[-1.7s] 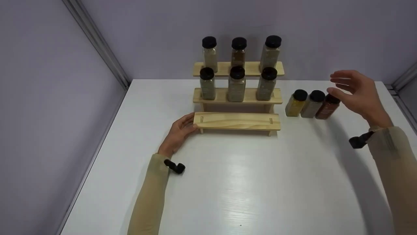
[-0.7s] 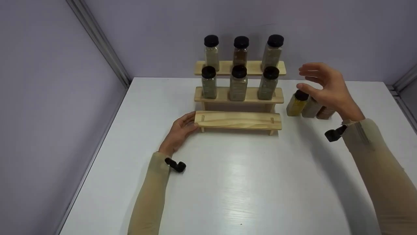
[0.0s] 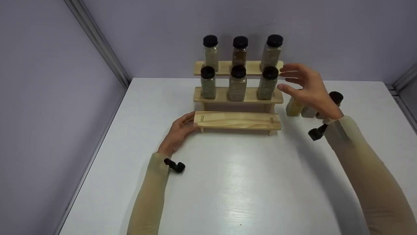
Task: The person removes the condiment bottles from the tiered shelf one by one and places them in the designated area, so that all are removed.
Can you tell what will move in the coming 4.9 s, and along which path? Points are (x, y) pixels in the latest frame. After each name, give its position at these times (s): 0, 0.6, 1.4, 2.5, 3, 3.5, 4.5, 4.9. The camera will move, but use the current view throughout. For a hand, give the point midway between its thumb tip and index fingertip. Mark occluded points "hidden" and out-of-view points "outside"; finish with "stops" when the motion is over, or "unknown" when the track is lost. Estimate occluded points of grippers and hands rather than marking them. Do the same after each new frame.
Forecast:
black-capped bottle of gray-green spice: (267, 84) (267, 84) (267, 84) (288, 81) (298, 85) (305, 91) (307, 102) (305, 105)
right hand: (279, 78) (271, 77) (266, 77) (288, 75) (298, 81) (306, 85) (309, 97) (307, 100)

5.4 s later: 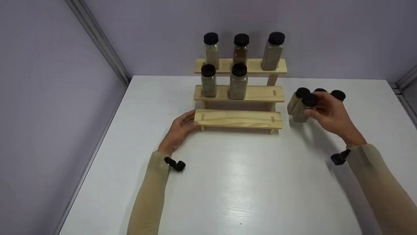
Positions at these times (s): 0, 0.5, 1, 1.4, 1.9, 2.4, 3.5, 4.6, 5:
right hand: (306, 103) (304, 107) (302, 109) (302, 109) (302, 110) (304, 109) (296, 93) (258, 80) (248, 78)

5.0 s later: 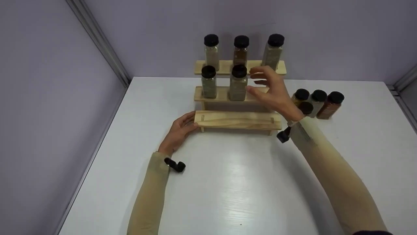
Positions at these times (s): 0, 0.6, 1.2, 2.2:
black-capped bottle of beige spice: (238, 83) (238, 83) (239, 83) (252, 83)
right hand: (248, 79) (240, 76) (237, 77) (250, 77)

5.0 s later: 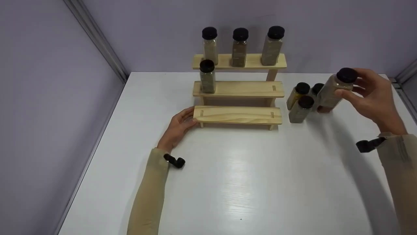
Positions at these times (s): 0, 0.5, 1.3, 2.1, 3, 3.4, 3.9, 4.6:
black-capped bottle of beige spice: (336, 88) (330, 96) (324, 106) (318, 110) stops
right hand: (338, 82) (333, 91) (325, 101) (319, 106) (321, 106) (327, 100) (313, 86) (266, 82)

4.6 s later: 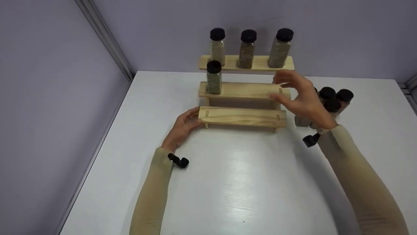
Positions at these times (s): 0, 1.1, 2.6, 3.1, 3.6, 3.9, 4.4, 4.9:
black-capped bottle of green herbs: (214, 78) (214, 78) (216, 75) (231, 75) (252, 76) (268, 76) (293, 77) (317, 76)
right hand: (273, 84) (232, 78) (218, 68) (232, 70) (253, 71) (269, 71) (295, 72) (320, 69)

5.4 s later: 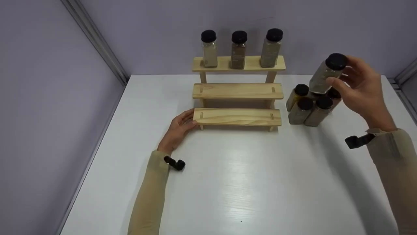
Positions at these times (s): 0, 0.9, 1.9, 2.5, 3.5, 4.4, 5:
black-capped bottle of green herbs: (326, 74) (354, 87) (350, 106) (345, 109) (335, 113) stops
right hand: (330, 70) (359, 82) (355, 101) (349, 105) (338, 109) (338, 110) (342, 107)

